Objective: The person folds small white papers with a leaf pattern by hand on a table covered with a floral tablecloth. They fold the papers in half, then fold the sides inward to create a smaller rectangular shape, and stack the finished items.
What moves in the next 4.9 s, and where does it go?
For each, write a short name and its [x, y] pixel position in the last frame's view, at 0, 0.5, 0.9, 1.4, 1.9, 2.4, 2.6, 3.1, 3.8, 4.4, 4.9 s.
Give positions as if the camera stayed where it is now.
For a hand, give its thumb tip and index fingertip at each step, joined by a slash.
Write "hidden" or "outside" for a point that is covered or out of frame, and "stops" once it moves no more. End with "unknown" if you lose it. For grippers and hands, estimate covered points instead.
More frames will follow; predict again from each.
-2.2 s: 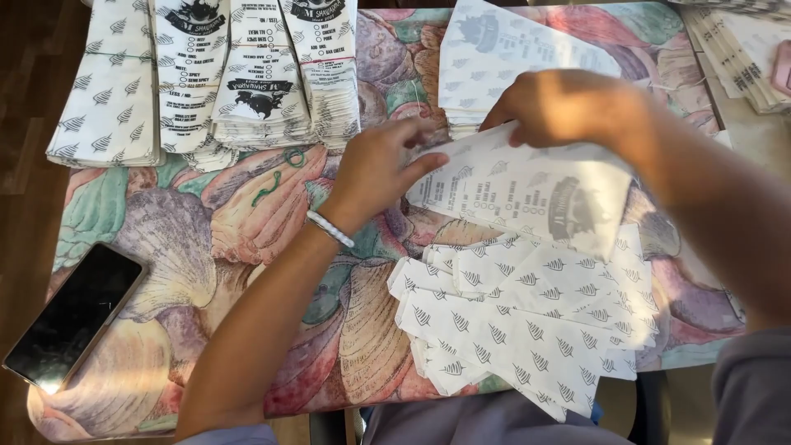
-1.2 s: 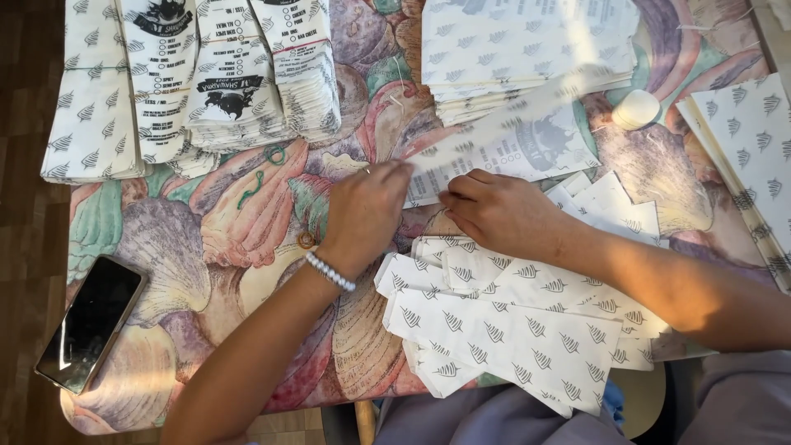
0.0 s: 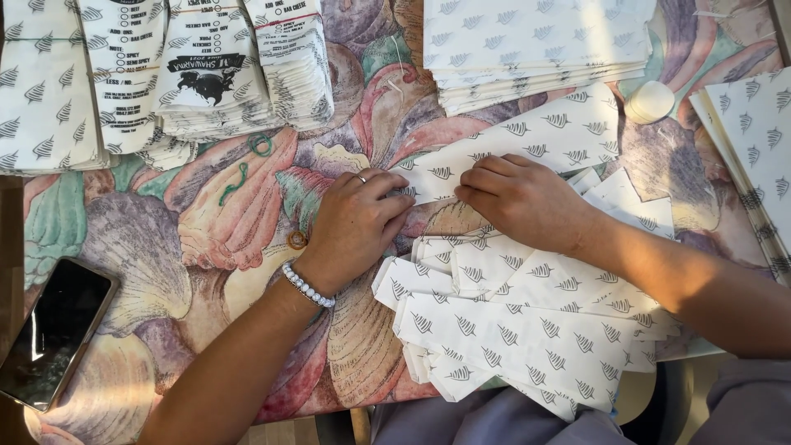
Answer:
white leaf-print paper sheet: [513, 145] [507, 145] [498, 146] [511, 137] [501, 148] [495, 148] [496, 150] [497, 153] [493, 160] stops
left hand: [405, 208]/[411, 203] [410, 208]/[410, 201] [412, 213]/[417, 205] [400, 205]/[411, 202] [406, 214]/[408, 209] [404, 213]/[412, 206] [401, 213]/[412, 208] [401, 214]/[415, 209] [407, 237]/[420, 211] [398, 234]/[420, 212] [398, 234]/[418, 212]
right hand: [470, 199]/[469, 193] [465, 205]/[472, 201] [485, 202]/[486, 195] [456, 202]/[460, 187] [451, 209]/[461, 205] [491, 197]/[493, 196] [492, 201]/[494, 198] [493, 201]/[498, 200] [516, 195]/[514, 193] [548, 202]/[531, 192] [583, 182]/[563, 178]

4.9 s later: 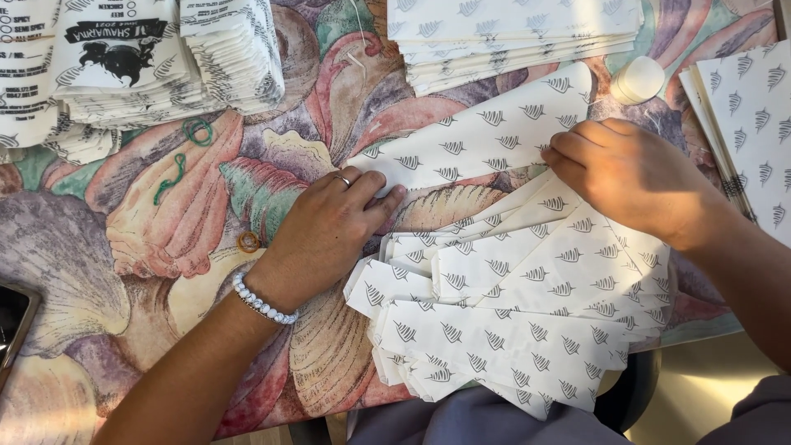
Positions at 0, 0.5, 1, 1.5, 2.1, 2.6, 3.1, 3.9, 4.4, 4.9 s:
left hand: [377, 216]/[398, 191] [374, 216]/[395, 187] [376, 204]/[393, 184] [370, 194]/[391, 176] [385, 203]/[394, 178] [377, 200]/[388, 187] [378, 199]/[390, 184] [379, 201]/[402, 181] [377, 205]/[391, 188] [373, 198]/[389, 182]
right hand: [573, 155]/[552, 151] [572, 157]/[545, 155] [568, 159]/[542, 159] [539, 160]/[528, 155] [550, 153]/[533, 144] [549, 158]/[530, 148] [567, 158]/[531, 153] [538, 165]/[514, 164] [548, 161]/[519, 163] [551, 159]/[522, 158]

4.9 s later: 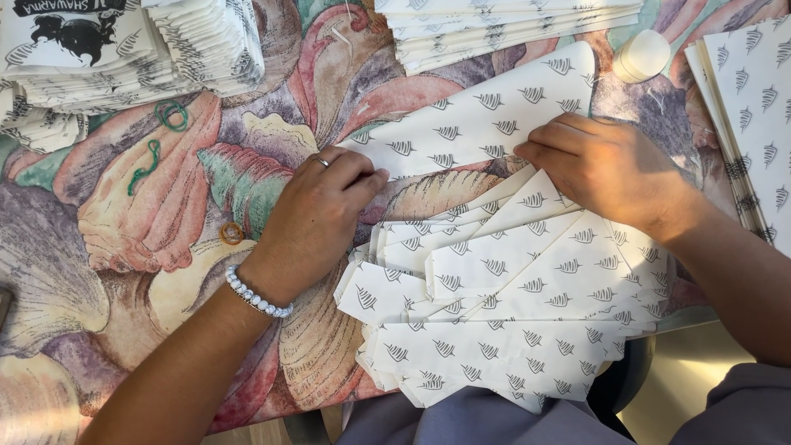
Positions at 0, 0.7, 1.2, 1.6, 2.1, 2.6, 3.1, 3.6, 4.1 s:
white leaf-print paper sheet: [476, 117] [471, 112] [473, 116] [474, 117] [474, 116] [459, 111] [448, 120] [447, 125] [459, 127]
left hand: [366, 192]/[382, 174] [365, 187]/[379, 168] [362, 183]/[376, 175] [362, 197]/[405, 149] [356, 199]/[402, 153] [358, 201]/[397, 158] [354, 201]/[415, 170] [375, 194]/[403, 182] [364, 204]/[417, 177]
right hand: [553, 149]/[522, 148] [477, 161]/[460, 163] [493, 159]/[490, 158] [495, 159]/[490, 157] [519, 149]/[504, 155] [438, 135]/[406, 110] [555, 69]/[549, 40] [534, 166]/[519, 151] [531, 150]/[491, 134]

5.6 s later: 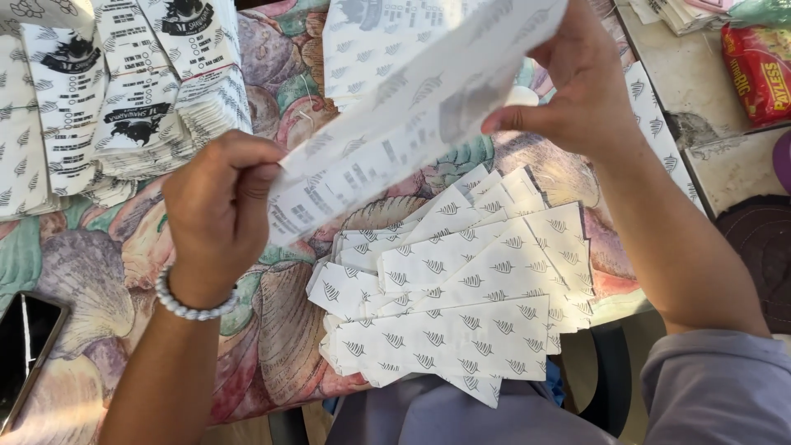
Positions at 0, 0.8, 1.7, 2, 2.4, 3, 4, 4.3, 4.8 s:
white leaf-print paper sheet: [414, 124] [532, 220] [571, 301] [489, 339] [480, 342] [488, 349] hidden hidden hidden
pile of folded leaf-print papers: [455, 284] [455, 284] [455, 284] [484, 282] [477, 310] [483, 326] [410, 109] [408, 98] [484, 94]
left hand: [268, 151]/[275, 159] [385, 220]/[400, 215] [356, 380]/[384, 311] [450, 296]/[419, 207] [444, 326]/[427, 251] [434, 343]/[432, 291] [186, 234]/[44, 245] [419, 179]/[354, 92] [462, 159]/[379, 35]
right hand: [487, 130]/[513, 7] [615, 202]/[606, 135] [724, 296]/[704, 259] [612, 283]/[543, 302] [464, 315]/[408, 205] [471, 348]/[385, 251] [428, 132]/[435, 71] [429, 159]/[451, 152] [502, 154]/[498, 107]

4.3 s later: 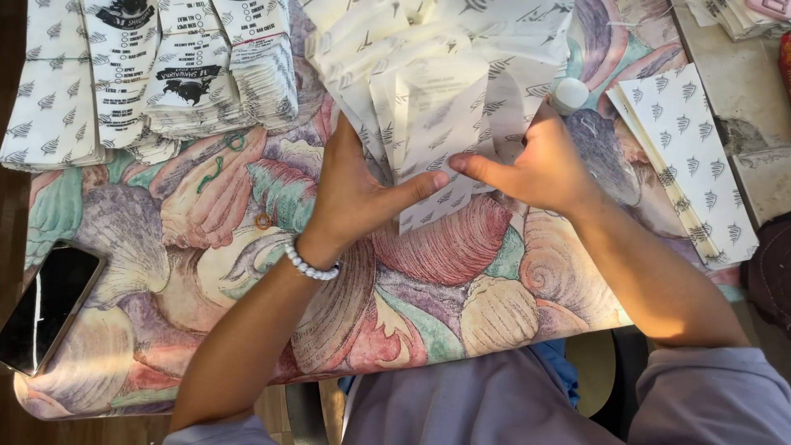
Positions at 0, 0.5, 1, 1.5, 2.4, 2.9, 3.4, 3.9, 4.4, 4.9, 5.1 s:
pile of folded leaf-print papers: [439, 99] [517, 100] [540, 84] [477, 97] [487, 99] [498, 91] [507, 78] [503, 77] [500, 81] [497, 80] [495, 86]
left hand: [447, 181]/[390, 88] [494, 164]/[423, 32] [534, 174]/[458, 20] [503, 159]/[407, 31] [492, 137]/[424, 34] [499, 141]/[431, 48] [502, 130]/[455, 56] [498, 136]/[428, 62] [501, 133]/[421, 48] [486, 148]/[422, 78] [484, 148]/[431, 91]
right hand: [456, 162]/[478, 157] [528, 162]/[529, 115] [561, 155]/[551, 110] [568, 61]/[500, 22] [629, 28]/outside [592, 2]/outside [562, 91]/[567, 133] [505, 138]/[505, 139] [511, 138]/[516, 152] [503, 152]/[505, 158] [498, 143]/[514, 70]

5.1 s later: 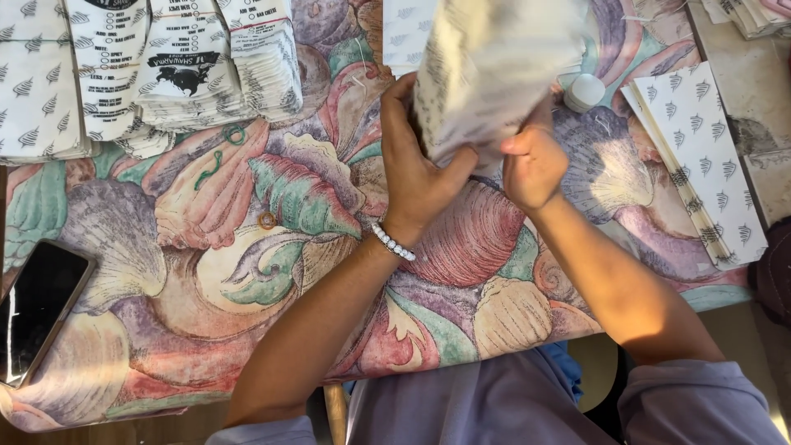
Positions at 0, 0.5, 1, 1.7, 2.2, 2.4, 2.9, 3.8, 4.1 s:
pile of folded leaf-print papers: [488, 80] [509, 84] [471, 139] [473, 186] [460, 187] stops
left hand: [478, 146]/[423, 86] [486, 144]/[428, 84] [493, 300]/[453, 230] [419, 222]/[444, 142] [389, 216]/[411, 158] [393, 216]/[416, 155] [396, 219]/[407, 169] [408, 234]/[407, 177] [417, 231]/[426, 169]
right hand: [491, 140]/[507, 65] [485, 139]/[490, 89] [517, 153]/[491, 132] [513, 249]/[473, 134] [512, 238]/[471, 137] [513, 238]/[472, 137] [510, 242]/[481, 153] [477, 232]/[452, 150] [477, 234]/[447, 142]

